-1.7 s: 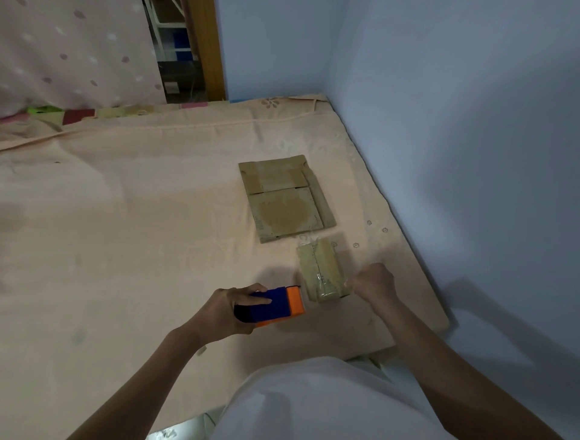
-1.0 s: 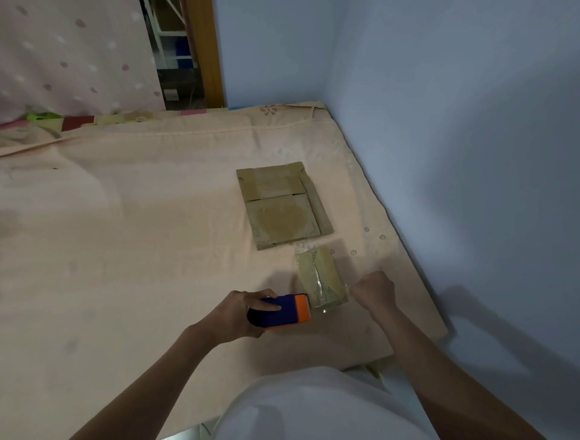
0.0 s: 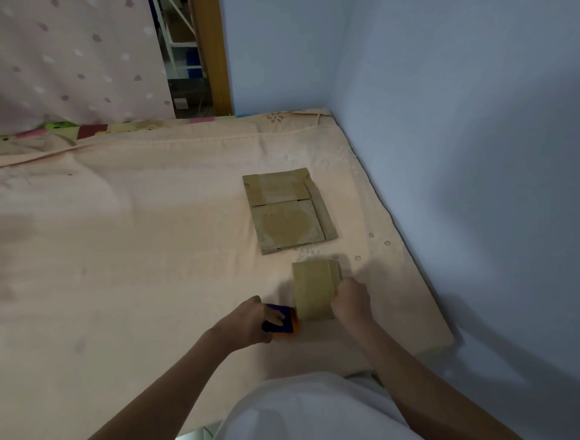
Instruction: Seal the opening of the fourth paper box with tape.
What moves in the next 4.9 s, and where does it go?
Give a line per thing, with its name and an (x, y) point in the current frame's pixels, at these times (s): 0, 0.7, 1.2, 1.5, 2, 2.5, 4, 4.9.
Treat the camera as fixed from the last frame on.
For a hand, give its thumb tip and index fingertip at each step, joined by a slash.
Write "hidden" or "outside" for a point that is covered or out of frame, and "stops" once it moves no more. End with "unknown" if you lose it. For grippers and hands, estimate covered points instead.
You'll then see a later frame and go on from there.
blue and orange tape dispenser: (279, 319) (278, 321) (272, 319) (274, 307) (279, 310) (286, 309) (272, 312) (249, 264)
left hand: (268, 332)/(284, 318) (266, 337)/(279, 317) (260, 338)/(274, 315) (256, 331)/(272, 306) (260, 327)/(281, 307) (265, 321)/(289, 305) (246, 329)/(271, 314) (251, 289)/(253, 280)
right hand: (345, 297)/(338, 298) (304, 285)/(329, 273) (307, 282)/(325, 277) (333, 279)/(329, 276) (336, 289)/(326, 283) (338, 288)/(334, 273) (315, 306)/(308, 262) (314, 306)/(308, 262)

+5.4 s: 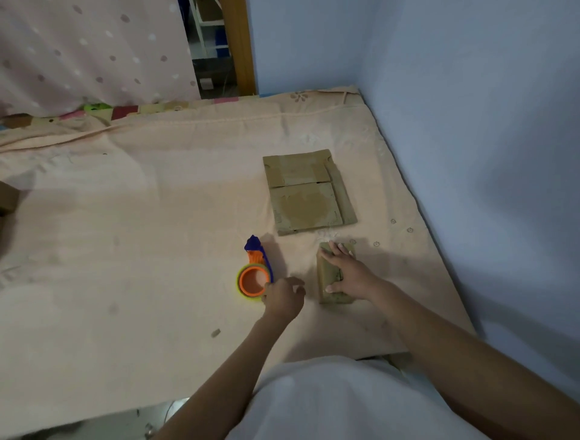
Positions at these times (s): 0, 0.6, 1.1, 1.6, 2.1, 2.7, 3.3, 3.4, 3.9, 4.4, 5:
left hand: (299, 288)/(304, 286) (320, 292)/(317, 292) (319, 289)/(314, 287) (319, 294)/(330, 287) (323, 299)/(330, 289) (323, 300)/(328, 289) (331, 299)/(329, 290) (329, 300)/(328, 295) (328, 303)/(327, 295) (334, 294)/(338, 260) (332, 294)/(339, 265)
right hand: (326, 289)/(322, 245) (325, 288)/(321, 246) (324, 288)/(321, 246) (363, 263)/(347, 248) (365, 299)/(354, 274) (359, 301)/(353, 272) (347, 295)/(347, 265) (348, 295)/(347, 265) (371, 302)/(356, 276) (355, 303)/(349, 271) (355, 292)/(346, 263)

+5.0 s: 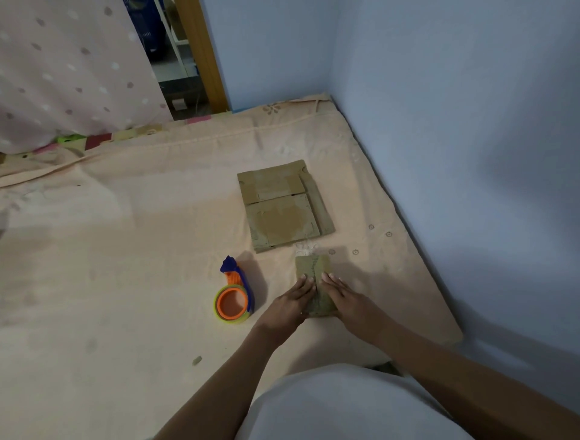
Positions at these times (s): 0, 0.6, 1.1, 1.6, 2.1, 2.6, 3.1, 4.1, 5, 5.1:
small brown cardboard box: (315, 286) (309, 286) (318, 248) (324, 293) (326, 293) (327, 295) (327, 288) (330, 288) (304, 276) (292, 284)
left hand: (310, 310)/(315, 279) (300, 277)/(295, 258) (288, 238)/(299, 243) (321, 288)/(304, 292) (297, 297)/(305, 300) (307, 268)/(288, 263) (315, 277)/(290, 270) (296, 274)/(298, 279) (265, 263)/(274, 278) (251, 275)/(263, 289)
right hand: (333, 305)/(322, 277) (326, 273)/(326, 273) (354, 235)/(338, 250) (332, 277)/(339, 289) (357, 277)/(354, 291) (342, 269)/(343, 275) (344, 276)/(365, 272) (360, 273)/(352, 281) (325, 241)/(323, 257) (312, 245)/(309, 259)

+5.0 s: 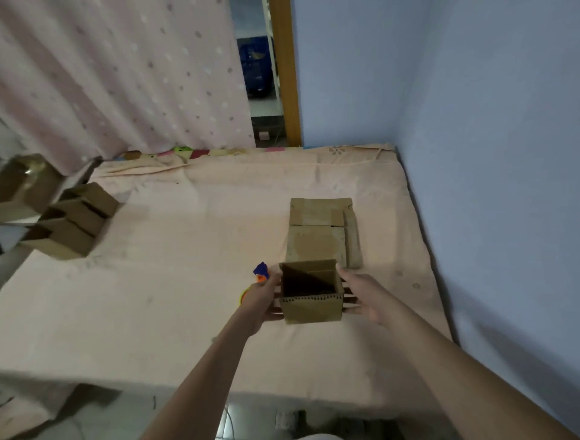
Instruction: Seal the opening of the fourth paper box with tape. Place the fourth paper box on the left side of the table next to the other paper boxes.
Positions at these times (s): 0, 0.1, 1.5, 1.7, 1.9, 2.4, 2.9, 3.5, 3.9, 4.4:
small brown cardboard box: (311, 291) (298, 294) (79, 302) (70, 290) (67, 278) (44, 268) (35, 268) (58, 266) (55, 264) (57, 256)
left hand: (281, 270)/(287, 286) (268, 276)/(276, 292) (6, 301)/(34, 306) (1, 284)/(26, 290) (4, 268)/(25, 274) outside/(3, 261) outside (9, 249)/(24, 255) (16, 249)/(31, 255) outside/(12, 233)
right hand: (334, 265)/(332, 280) (321, 265)/(319, 279) (70, 277)/(92, 300) (71, 265)/(77, 284) (69, 256)/(68, 273) (46, 247)/(45, 258) (30, 248)/(33, 257) (54, 247)/(78, 262) (49, 246)/(62, 258) (32, 237)/(56, 233)

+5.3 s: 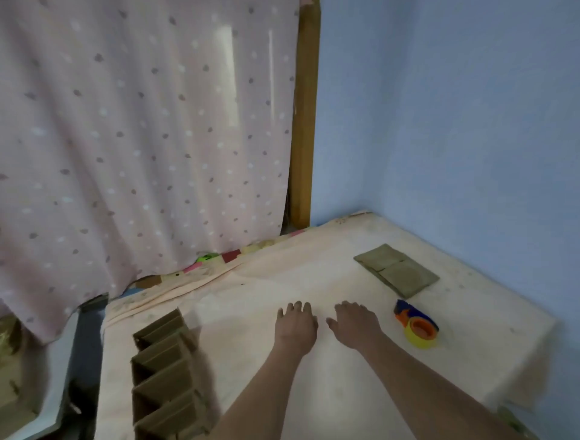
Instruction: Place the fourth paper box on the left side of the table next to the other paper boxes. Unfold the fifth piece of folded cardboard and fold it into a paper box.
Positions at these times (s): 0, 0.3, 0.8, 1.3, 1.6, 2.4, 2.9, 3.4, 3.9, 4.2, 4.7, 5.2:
folded brown cardboard box with flaps: (399, 271) (399, 271) (399, 271) (399, 271) (399, 271) (399, 271) (399, 271) (395, 276) (394, 280) (394, 279) (405, 278) (428, 267)
left hand: (311, 315)/(303, 306) (351, 285)/(340, 278) (376, 265)/(364, 259) (395, 263)/(384, 258) (403, 250)/(392, 242) (429, 238)/(413, 235) (411, 241)/(397, 242) (392, 268)/(388, 274) (390, 274)/(386, 279) (389, 271)/(382, 276) (398, 270)/(392, 273) (429, 276)/(413, 278)
right hand: (326, 315)/(337, 311) (370, 280)/(374, 277) (392, 263)/(393, 261) (412, 261)/(417, 266) (421, 244)/(429, 253) (442, 230)/(433, 228) (428, 235)/(424, 237) (416, 255)/(417, 257) (413, 262)/(413, 265) (413, 261)/(411, 263) (426, 256)/(425, 258) (450, 246)/(445, 245)

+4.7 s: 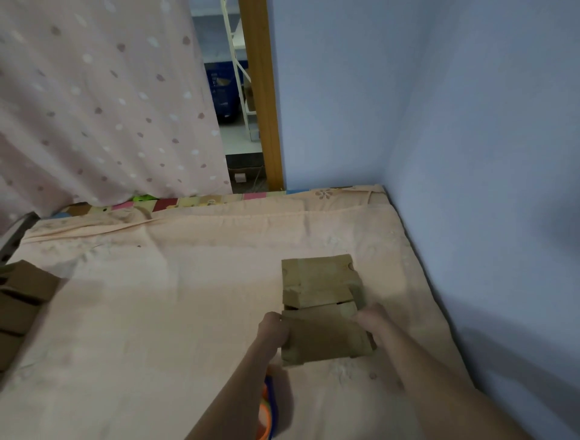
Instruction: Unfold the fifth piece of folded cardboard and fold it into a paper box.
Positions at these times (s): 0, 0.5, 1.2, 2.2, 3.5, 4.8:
folded brown cardboard box with flaps: (324, 327) (349, 345) outside (371, 429) (364, 421) (363, 427)
left hand: (283, 324)/(283, 320) (302, 367)/(292, 350) (326, 425)/(315, 402) (335, 410)/(331, 406) (326, 406)/(321, 394) (346, 418)/(332, 395)
right hand: (351, 320)/(357, 320) (366, 341)/(359, 336) outside/(378, 429) (416, 437)/(406, 399) (398, 419)/(398, 374) (388, 421)/(385, 390)

